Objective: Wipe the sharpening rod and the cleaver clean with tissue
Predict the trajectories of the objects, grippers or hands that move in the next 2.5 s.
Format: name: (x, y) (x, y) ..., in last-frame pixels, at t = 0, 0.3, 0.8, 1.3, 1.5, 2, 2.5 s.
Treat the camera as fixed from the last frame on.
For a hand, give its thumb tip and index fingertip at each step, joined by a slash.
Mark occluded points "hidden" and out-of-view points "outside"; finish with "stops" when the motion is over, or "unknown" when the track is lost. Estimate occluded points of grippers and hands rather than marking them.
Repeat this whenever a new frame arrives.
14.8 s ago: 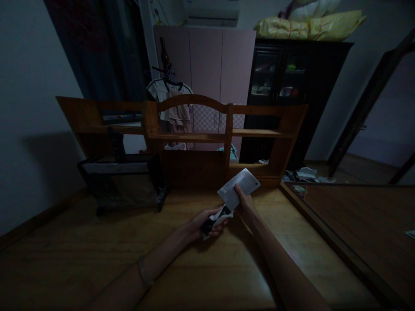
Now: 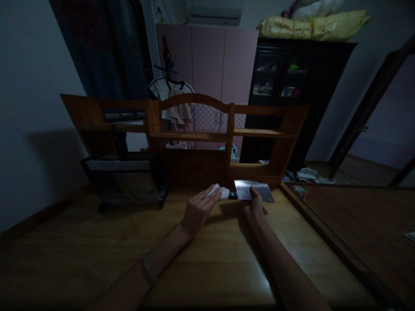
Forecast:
steel cleaver with black handle: (247, 191) (246, 190) (240, 190) (236, 191) stops
white tissue: (220, 192) (219, 192) (224, 195) stops
left hand: (214, 202)/(225, 193) (214, 202)/(224, 193) (219, 205)/(228, 197) (223, 208)/(230, 201) (223, 208)/(230, 200) (223, 208)/(228, 202) (224, 208)/(226, 200)
right hand: (251, 188)/(248, 186) (249, 187)/(246, 187) (243, 186)/(241, 186) (237, 187)/(233, 187) stops

